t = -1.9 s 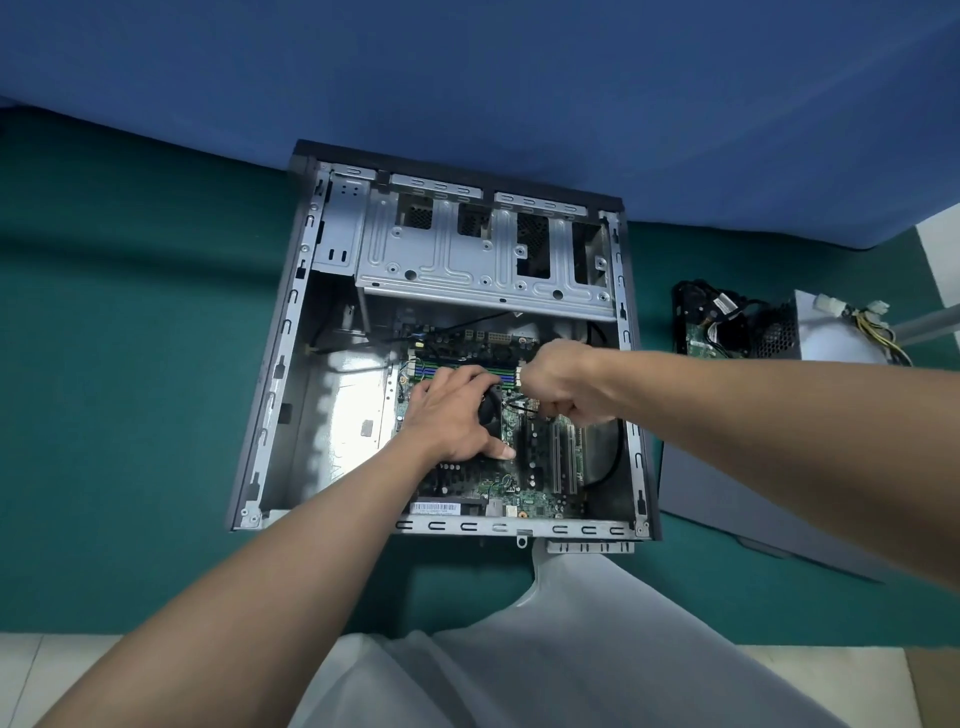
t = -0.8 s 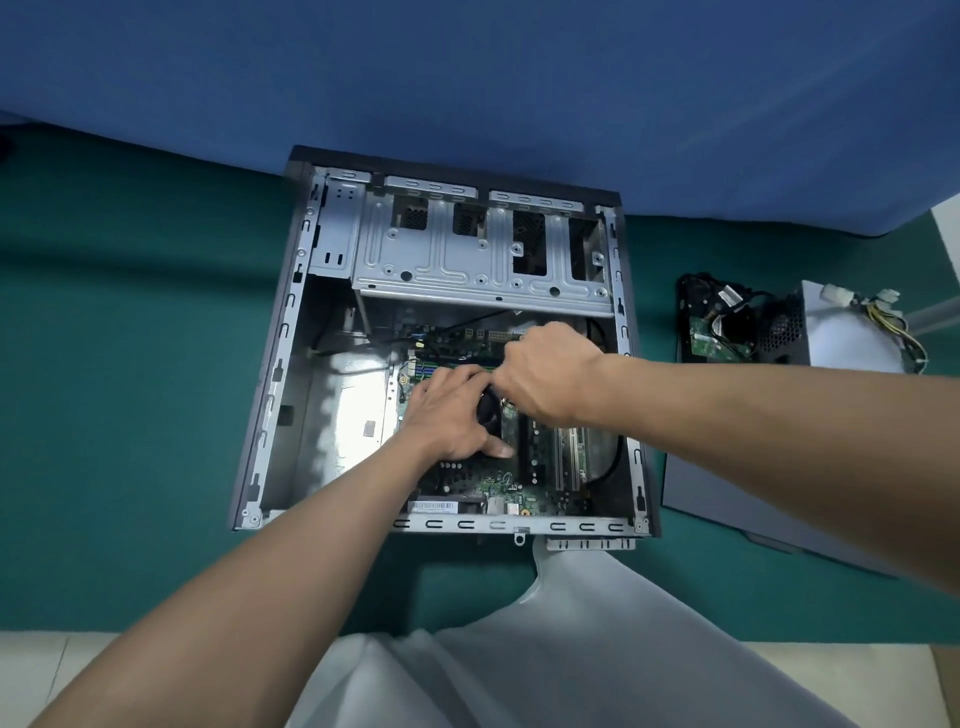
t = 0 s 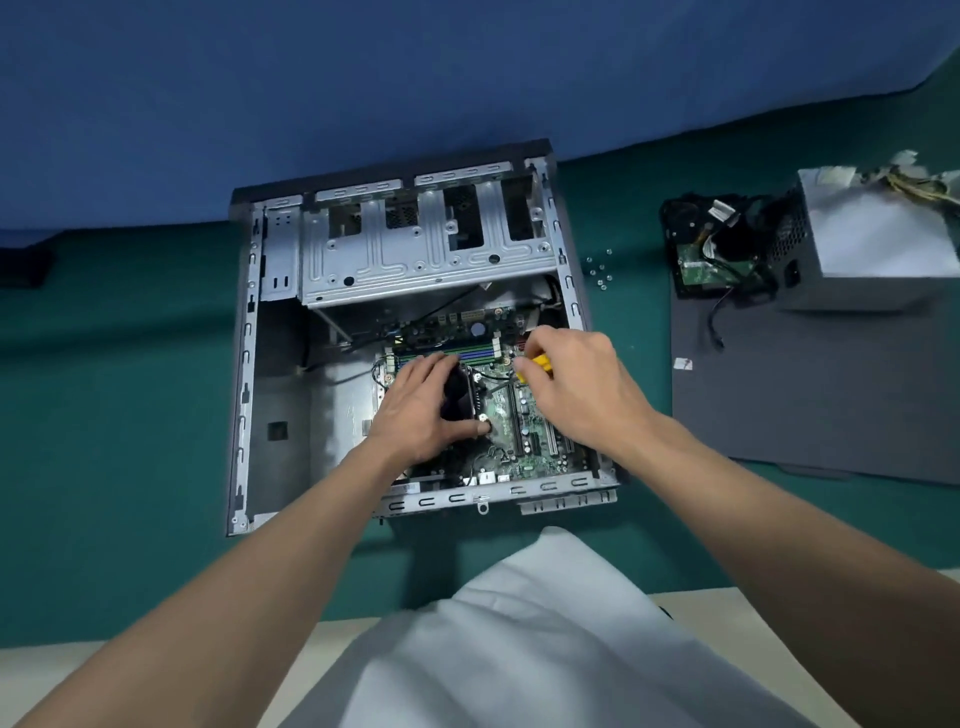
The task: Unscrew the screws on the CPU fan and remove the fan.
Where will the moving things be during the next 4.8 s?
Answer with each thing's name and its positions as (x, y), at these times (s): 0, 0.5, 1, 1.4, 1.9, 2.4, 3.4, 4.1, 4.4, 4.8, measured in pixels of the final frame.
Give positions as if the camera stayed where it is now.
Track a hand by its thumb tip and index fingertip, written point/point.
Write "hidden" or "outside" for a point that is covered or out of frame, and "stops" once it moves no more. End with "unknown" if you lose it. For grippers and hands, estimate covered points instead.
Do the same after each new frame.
yellow-handled screwdriver: (533, 366) (518, 383) (517, 386) (481, 411) (471, 413) (479, 408) hidden hidden (494, 394) (486, 400)
left hand: (487, 424)/(453, 348) (483, 424)/(457, 347) (483, 424)/(458, 347) (483, 424)/(458, 350) (485, 425)/(461, 347) (486, 425)/(462, 347) (483, 424)/(462, 350) (465, 419)/(459, 350) (486, 423)/(462, 346) (473, 416)/(463, 346)
right hand: (517, 352)/(527, 355) (500, 364)/(518, 374) (504, 366)/(522, 375) (481, 380)/(490, 386) (476, 384)/(502, 394) (484, 379)/(498, 388) (451, 410)/(470, 399) (436, 404)/(449, 395) (488, 382)/(492, 400) (463, 423)/(467, 417)

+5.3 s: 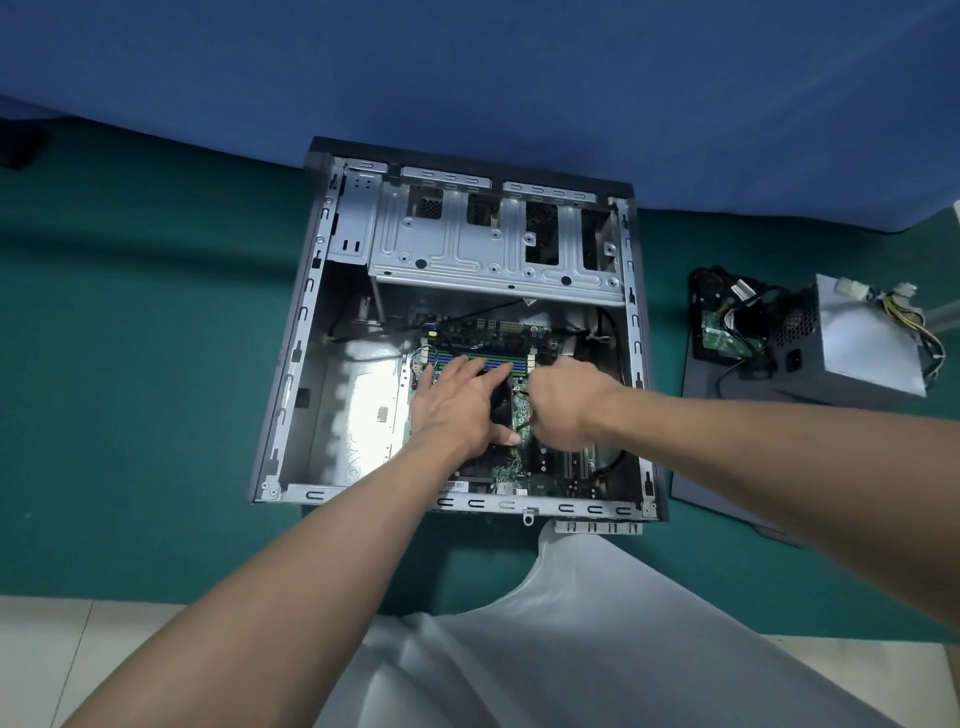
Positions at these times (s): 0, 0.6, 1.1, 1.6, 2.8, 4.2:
yellow-handled screwdriver: (530, 420) (544, 409) (546, 401) (546, 391) (535, 374) (546, 397)
right hand: (540, 414)/(544, 412) (559, 320)/(557, 369) (623, 304)/(579, 364) (552, 283)/(547, 360) (515, 295)/(523, 365) (559, 304)/(543, 358)

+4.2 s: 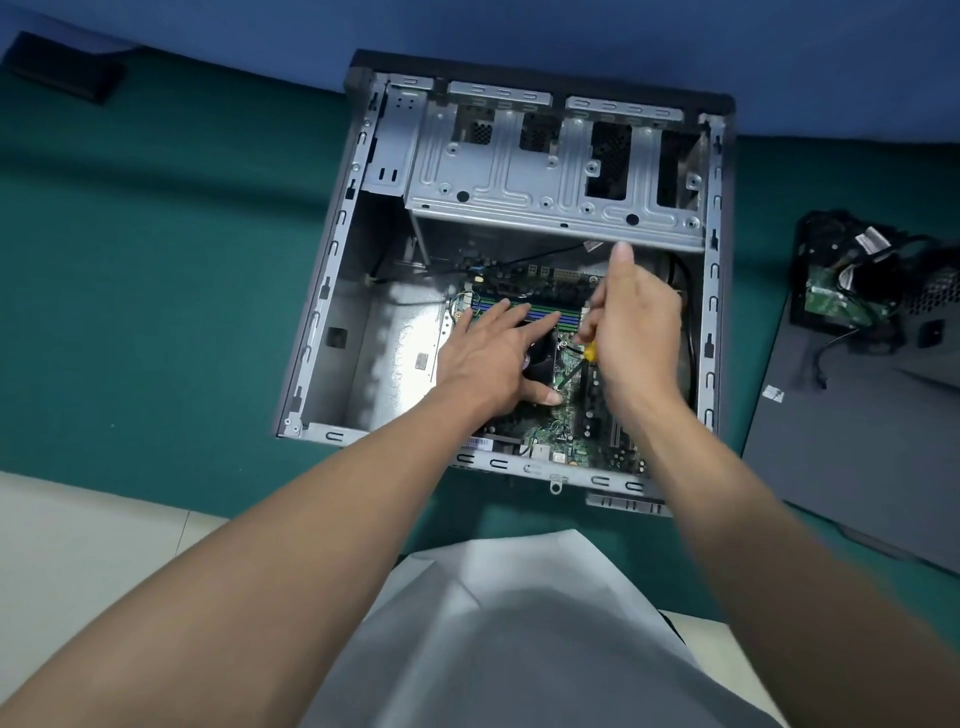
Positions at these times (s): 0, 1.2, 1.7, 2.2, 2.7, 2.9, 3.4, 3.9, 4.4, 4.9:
yellow-handled screwdriver: (590, 354) (574, 374) (571, 379) (606, 377) (605, 373) (604, 371) (590, 373) (577, 375) (563, 378) (565, 378)
left hand: (561, 396)/(554, 303) (561, 396)/(555, 305) (561, 396)/(555, 305) (547, 398)/(552, 304) (542, 390)/(539, 310) (550, 399)/(553, 307) (544, 383)/(547, 309) (549, 399)/(553, 311) stops
right hand: (616, 245)/(591, 308) (592, 344)/(612, 367) (588, 353)/(605, 360) (597, 373)/(601, 389) (534, 377)/(547, 366) (595, 363)/(599, 375) (547, 375)/(563, 380) (565, 368)/(584, 374) (572, 366)/(589, 365) (566, 376)/(569, 369)

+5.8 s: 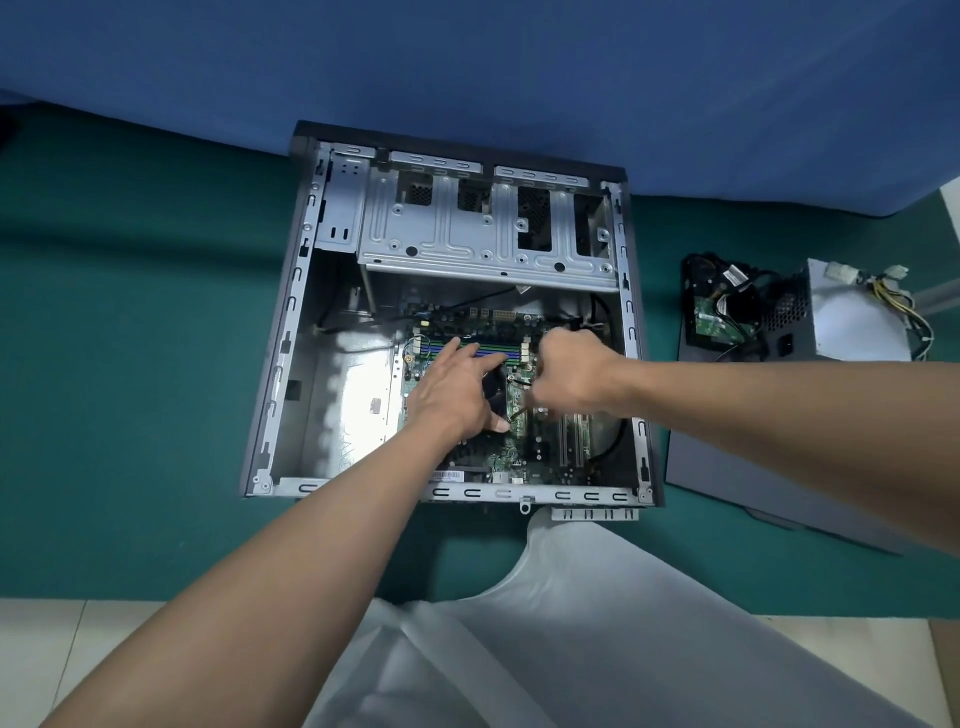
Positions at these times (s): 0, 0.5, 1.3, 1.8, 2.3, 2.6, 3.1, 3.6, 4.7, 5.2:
yellow-handled screwdriver: (525, 408) hidden hidden (519, 412) (546, 410) (542, 411) (534, 411) hidden (536, 410) (545, 402)
right hand: (533, 389)/(546, 393) (519, 400)/(537, 408) (507, 402)/(528, 405) (526, 393)/(542, 394) (552, 400)/(546, 410) (531, 413)/(540, 415) (540, 395)/(547, 412) (497, 382)/(514, 378) (544, 396)/(564, 407) (538, 314)/(538, 366)

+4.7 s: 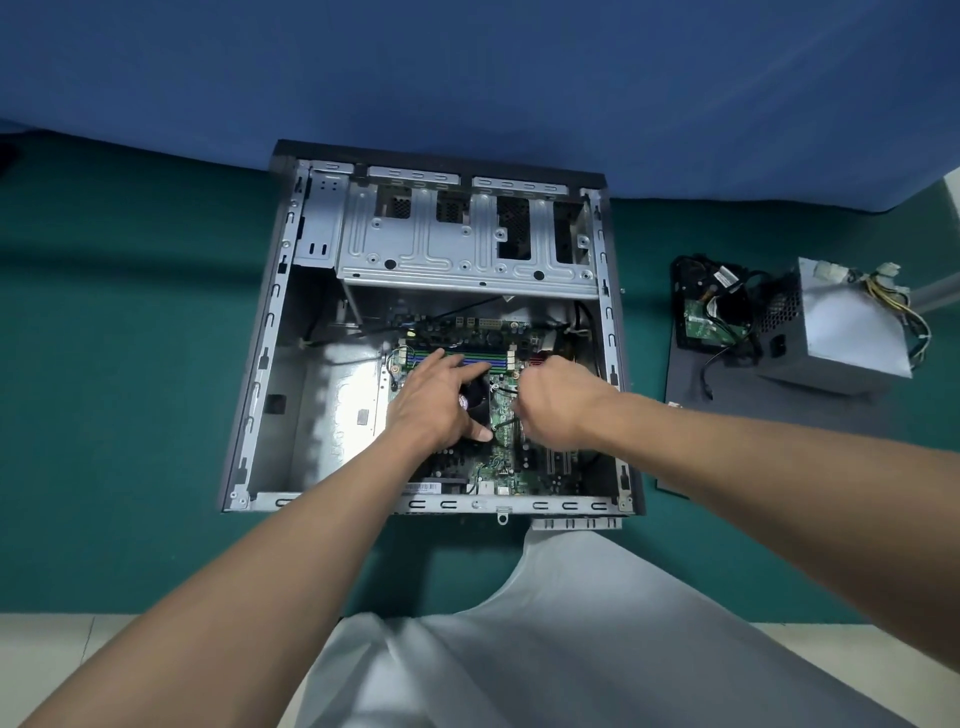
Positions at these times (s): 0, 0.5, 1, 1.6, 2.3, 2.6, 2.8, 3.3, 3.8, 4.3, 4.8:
yellow-handled screwdriver: (514, 420) (521, 412) (505, 396) hidden hidden (508, 423) (504, 421) (506, 423) (508, 425) (510, 427) hidden
left hand: (485, 433)/(483, 355) (489, 435)/(484, 354) (487, 435)/(480, 355) (485, 433)/(459, 351) (478, 427)/(425, 362) (485, 431)/(422, 358) (486, 428)/(421, 353) (485, 429)/(422, 353) (457, 423)/(424, 350) (486, 430)/(423, 354) (466, 428)/(421, 352)
right hand: (523, 405)/(541, 417) (512, 324)/(514, 376) (505, 290)/(496, 351) (457, 348)/(487, 385) (498, 411)/(503, 426) (485, 388)/(522, 421) (514, 388)/(524, 405) (500, 405)/(521, 418) (482, 423)/(492, 413) (526, 414)/(524, 423) (481, 407)/(488, 420)

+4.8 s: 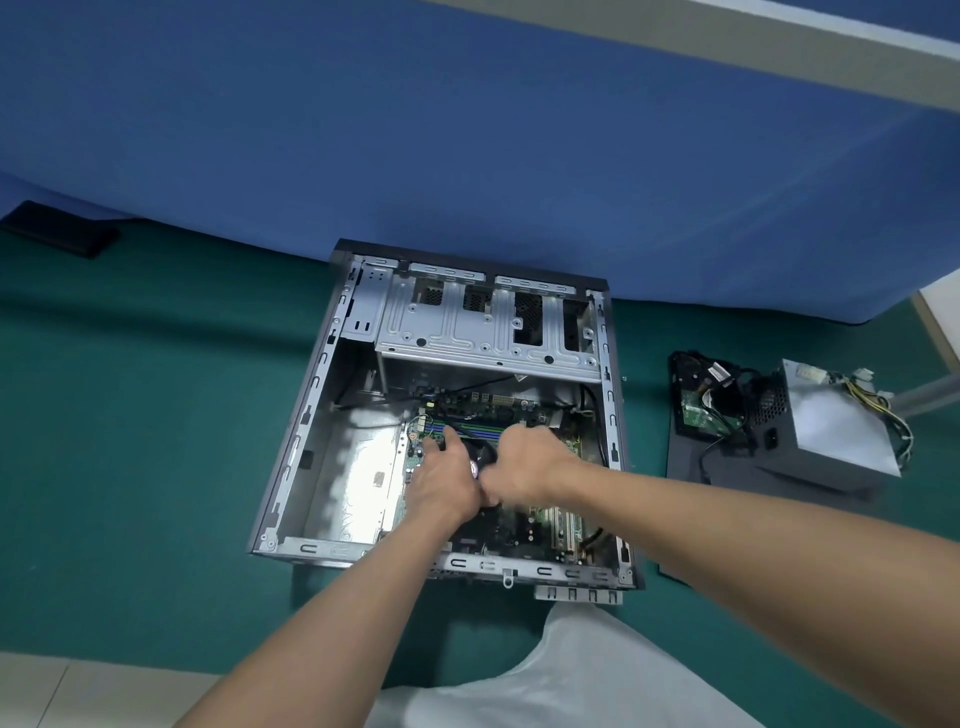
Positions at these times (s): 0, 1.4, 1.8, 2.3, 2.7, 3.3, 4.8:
yellow-handled screwdriver: hidden hidden (535, 493) (514, 492) (512, 492) (510, 492) (533, 444)
left hand: (476, 495)/(440, 421) (481, 491)/(443, 425) (496, 498)/(441, 427) (497, 497)/(442, 424) (482, 491)/(442, 424) (496, 499)/(443, 426) (492, 492)/(459, 421)
right hand: (493, 472)/(499, 484) (506, 501)/(504, 496) (529, 466)/(527, 477) (530, 485)/(537, 487) (504, 472)/(523, 477) (521, 474)/(534, 487) (543, 437)/(553, 451)

